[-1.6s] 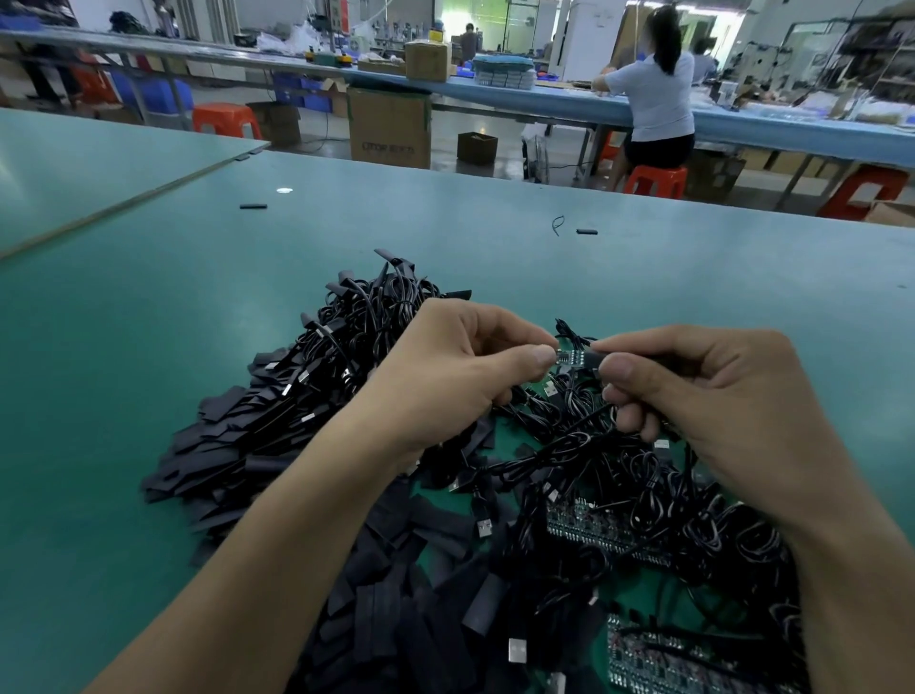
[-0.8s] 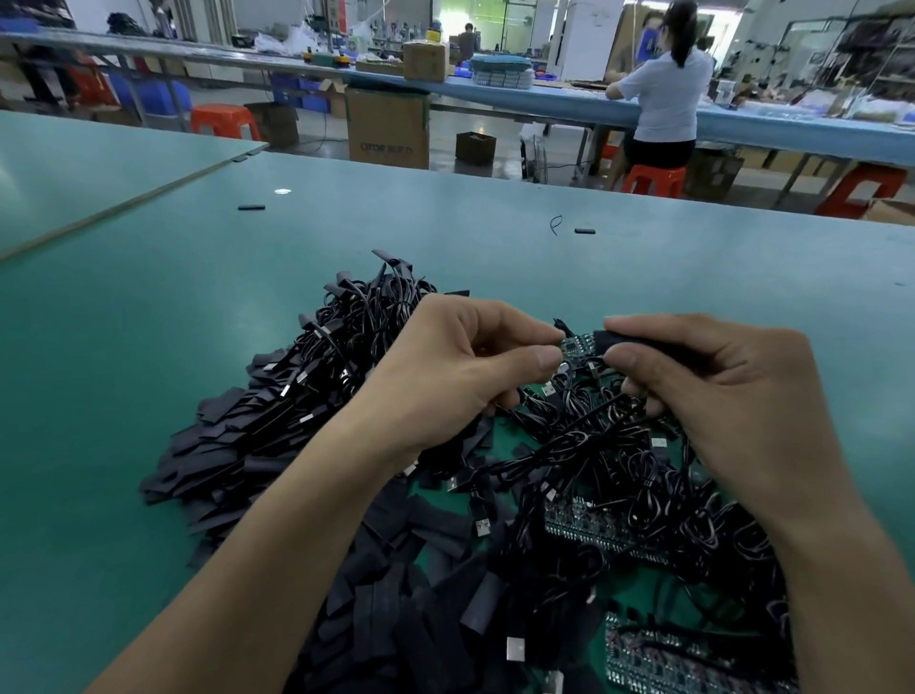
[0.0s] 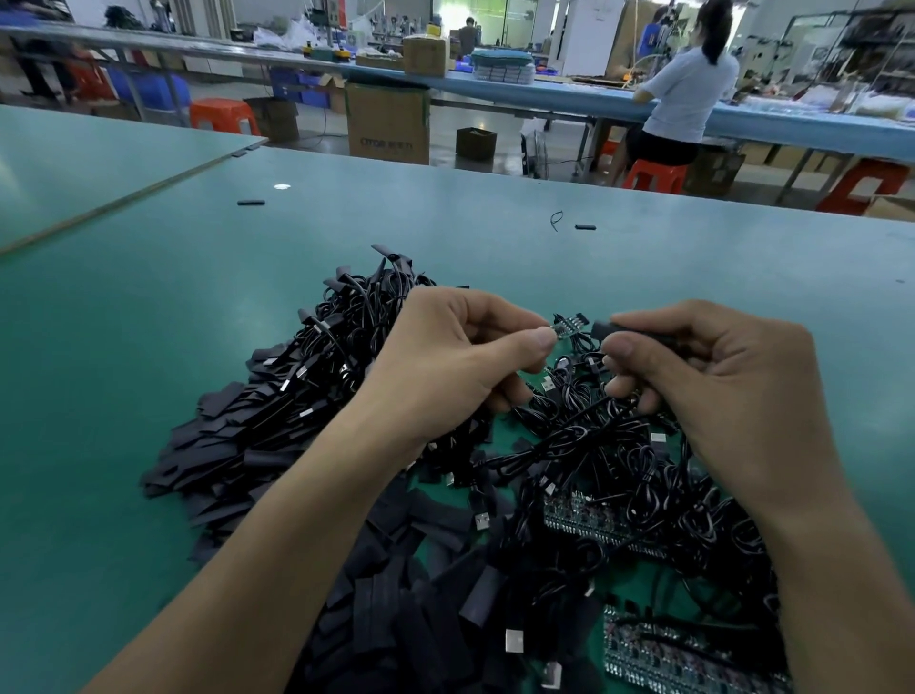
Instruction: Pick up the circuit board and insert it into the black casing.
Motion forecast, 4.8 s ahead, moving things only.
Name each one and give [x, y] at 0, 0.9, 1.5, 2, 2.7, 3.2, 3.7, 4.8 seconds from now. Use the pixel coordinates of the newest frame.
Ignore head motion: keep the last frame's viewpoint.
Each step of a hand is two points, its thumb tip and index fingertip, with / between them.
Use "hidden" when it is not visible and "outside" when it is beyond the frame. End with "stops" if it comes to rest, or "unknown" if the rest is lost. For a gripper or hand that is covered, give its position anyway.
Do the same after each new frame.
small circuit board with black USB cable: [570, 328] [580, 334] [563, 352] [576, 347] [582, 346] [579, 344] [583, 350] [577, 346]
black sleeve casing: [626, 335] [639, 334] [626, 366] [640, 350] [638, 348] [634, 353] [640, 356] [619, 350]
left hand: [549, 337]/[545, 341] [557, 351]/[557, 346] [564, 373]/[558, 349] [559, 350]/[544, 378] [562, 345]/[545, 374] stops
right hand: [615, 342]/[612, 319] [611, 339]/[616, 304] [585, 373]/[573, 335] [602, 353]/[591, 333] [606, 347]/[597, 330] [596, 356]/[589, 328] [594, 362]/[595, 320] [584, 360]/[590, 327]

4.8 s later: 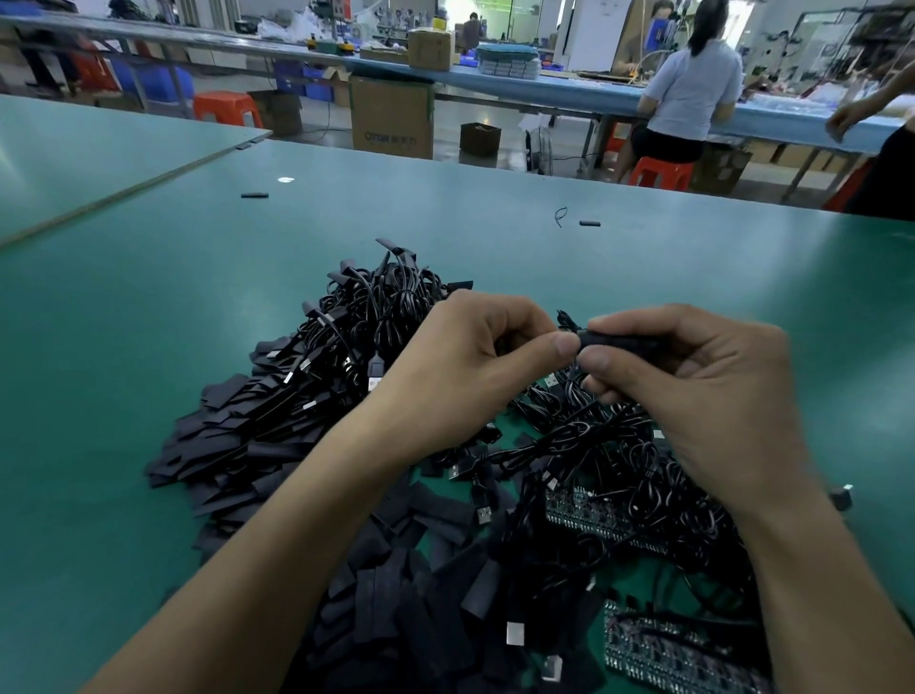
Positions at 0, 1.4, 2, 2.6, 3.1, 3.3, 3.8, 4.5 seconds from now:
small circuit board with black USB cable: [580, 341] [576, 325] [609, 317] [406, 278] hidden hidden hidden hidden
black sleeve casing: [623, 345] [606, 292] [660, 297] [388, 252] hidden hidden hidden hidden
small circuit board with black USB cable: hidden hidden hidden hidden [582, 354] [575, 361] [563, 379] hidden
circuit board panel with attached cables: hidden hidden hidden [653, 362] [624, 374] [612, 381] [604, 394] [676, 357]
left hand: [568, 340]/[555, 370] [567, 340]/[573, 365] [557, 379]/[562, 370] [438, 304]/[412, 246] [584, 367]/[570, 368] [579, 373]/[563, 375] [559, 382]/[562, 393] [438, 211]/[471, 217]
right hand: [588, 355]/[594, 322] [584, 300]/[621, 246] [659, 282]/[697, 265] [624, 375]/[638, 352] [561, 384]/[580, 354] [561, 399]/[566, 379] [553, 417]/[562, 387] [656, 371]/[630, 307]

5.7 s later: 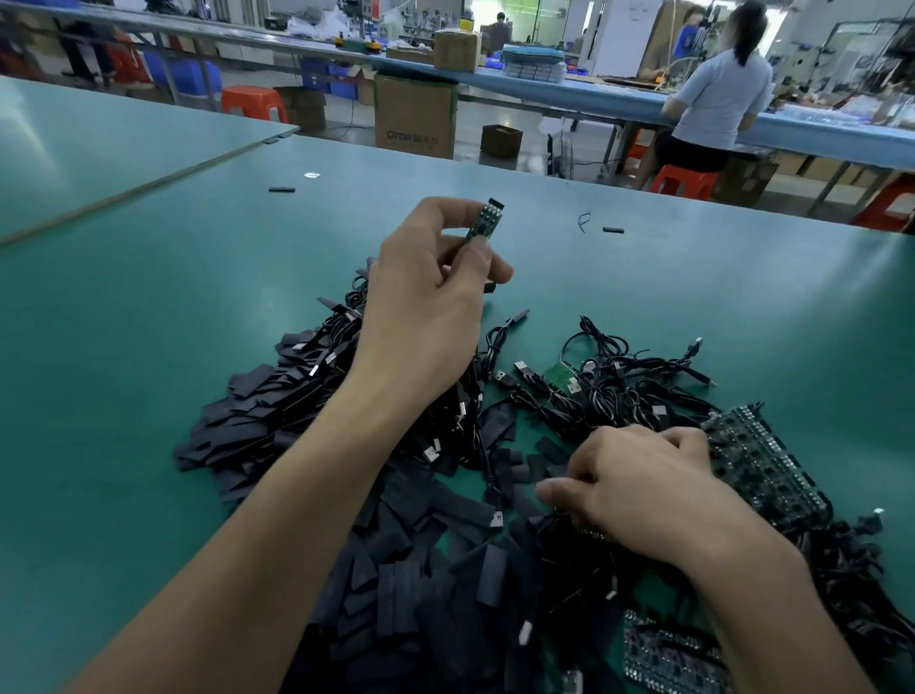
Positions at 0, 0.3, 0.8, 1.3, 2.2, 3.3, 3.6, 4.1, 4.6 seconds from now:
small circuit board with black USB cable: [486, 220] [487, 219] [522, 224] [523, 216] [536, 226] [591, 319] [591, 325] [596, 337] [593, 341]
black sleeve casing: hidden hidden hidden hidden [511, 384] [650, 331] [651, 336] [653, 345] [649, 350]
left hand: [475, 240]/[487, 216] [481, 236]/[488, 209] [510, 236]/[517, 223] [515, 238]/[519, 222] [528, 241]/[535, 227] [574, 324]/[571, 319] [573, 330]/[572, 326] [576, 345]/[577, 337] [579, 343]/[581, 337]
right hand: [520, 470]/[577, 504] [524, 482]/[540, 473] [382, 524]/[382, 465] [379, 538]/[379, 488] [521, 382]/[499, 365] [614, 333]/[636, 299] [620, 343]/[633, 298] [622, 358]/[629, 315] [619, 366]/[622, 313]

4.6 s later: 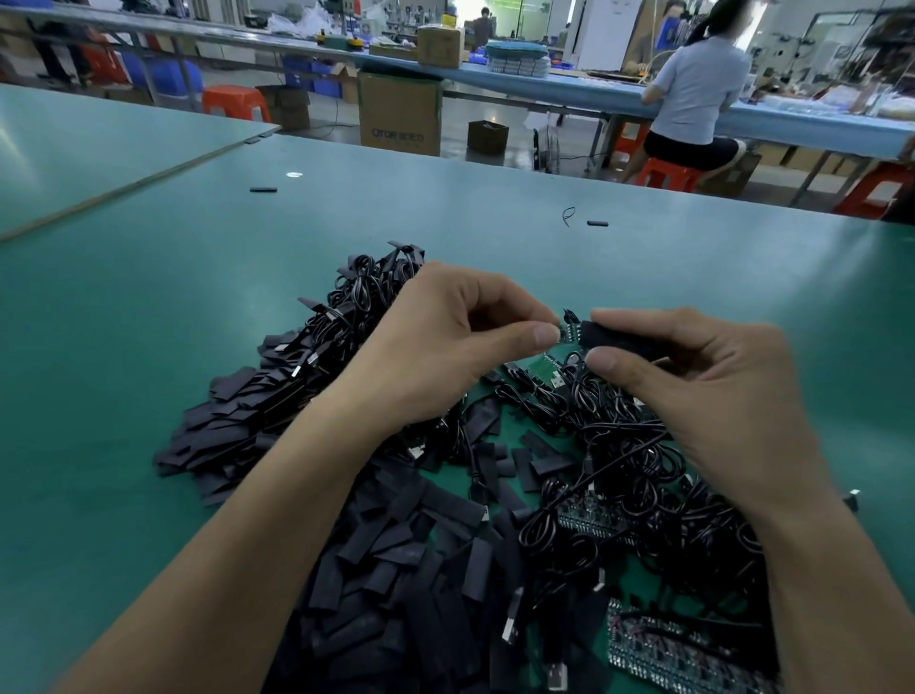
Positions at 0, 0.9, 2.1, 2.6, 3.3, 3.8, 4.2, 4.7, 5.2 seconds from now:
small circuit board with black USB cable: [569, 333] [572, 338] [568, 334] [561, 324] [604, 323] [418, 212] [426, 261] [408, 258] [408, 258]
black sleeve casing: [622, 341] [623, 345] [613, 323] [595, 298] [651, 299] [410, 192] [406, 210] [401, 237] [401, 237]
circuit board panel with attached cables: [745, 448] [745, 448] [745, 448] [745, 448] hidden hidden hidden [617, 369] [612, 375]
left hand: [555, 335]/[557, 329] [557, 334]/[535, 365] [552, 344]/[557, 363] [559, 324]/[572, 343] [559, 400]/[545, 393] [441, 269]/[424, 275] [433, 272]/[427, 257] [578, 374]/[571, 374] [562, 374]/[562, 382]
right hand: [593, 357]/[595, 304] [586, 344]/[587, 315] [583, 328]/[615, 272] [589, 313]/[628, 251] [656, 291]/[686, 264] [637, 386]/[609, 343] [678, 410]/[629, 370] [557, 388]/[580, 334] [570, 405]/[576, 342]

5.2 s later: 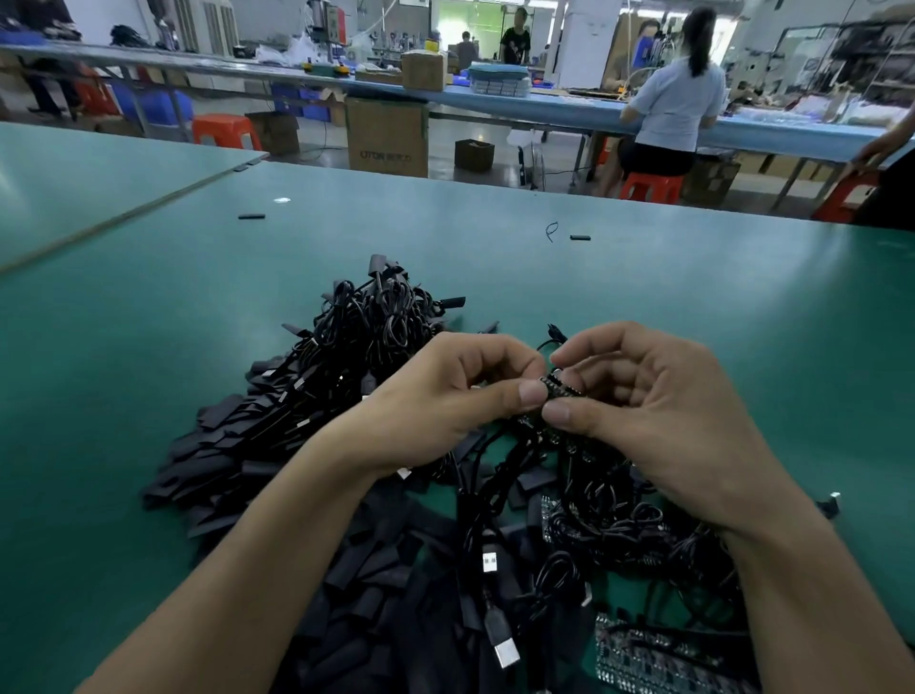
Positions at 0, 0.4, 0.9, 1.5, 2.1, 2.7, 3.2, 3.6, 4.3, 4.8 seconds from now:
small circuit board with black USB cable: [550, 385] [549, 387] [450, 248] [459, 266] [437, 239] [406, 211] [408, 217] [416, 222] [432, 231] [494, 308]
circuit board panel with attached cables: [569, 392] [563, 409] [703, 398] [701, 425] [698, 459] stops
left hand: [538, 389]/[537, 398] [540, 391]/[550, 407] [441, 250]/[451, 261] [444, 279]/[479, 262] [426, 250]/[432, 251] [384, 206]/[394, 208] [388, 214]/[400, 216] [396, 221]/[408, 221] [412, 226]/[426, 229] [478, 290]/[501, 299]
right hand: [543, 420]/[547, 358] [551, 434]/[549, 371] [677, 400]/[663, 376] [624, 435]/[591, 431] [498, 460]/[453, 442] [357, 512]/[362, 475] [399, 468]/[402, 480] [405, 481]/[387, 454] [389, 473]/[408, 476] [500, 378]/[497, 375]

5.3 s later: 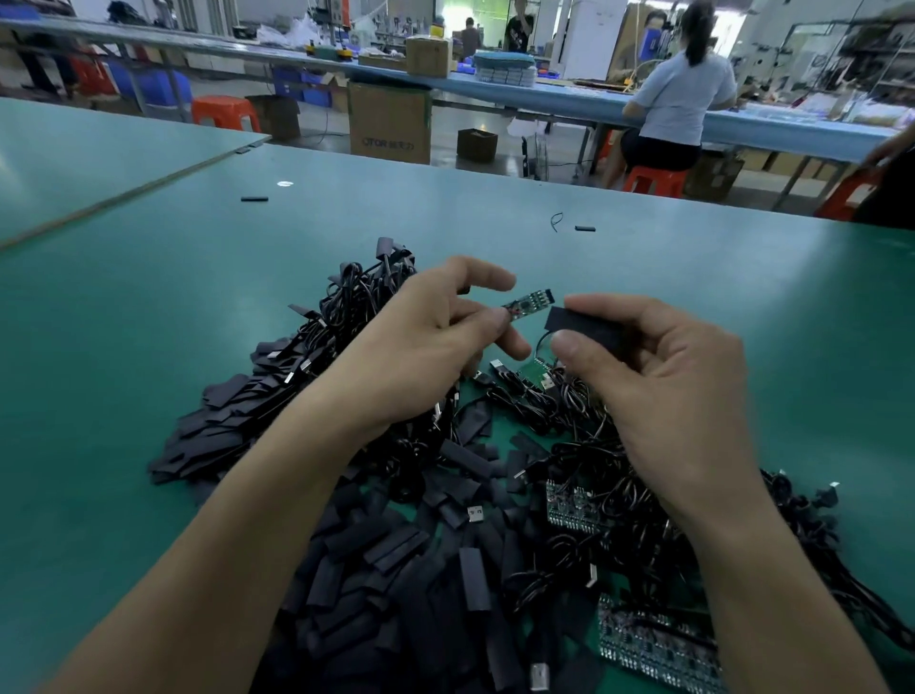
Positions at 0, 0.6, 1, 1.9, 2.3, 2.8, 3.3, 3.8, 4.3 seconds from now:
small circuit board with black USB cable: [529, 303] [540, 309] [546, 314] [549, 330] [543, 344] [553, 324] [552, 331] [586, 297] [388, 276]
black sleeve casing: [586, 328] [597, 331] [603, 327] [597, 341] [586, 346] [590, 306] [586, 310] [632, 292] [385, 252]
left hand: [497, 311]/[517, 291] [512, 303]/[515, 312] [518, 310]/[523, 322] [528, 323]/[524, 353] [532, 335]/[530, 360] [533, 327]/[544, 350] [543, 335]/[549, 349] [522, 388]/[503, 397] [372, 267]/[381, 292]
right hand: [544, 337]/[565, 299] [559, 333]/[579, 304] [563, 332]/[586, 292] [563, 346]/[573, 320] [548, 355]/[558, 315] [578, 312]/[616, 258] [601, 303]/[613, 263] [650, 293]/[658, 266] [617, 432]/[591, 381]

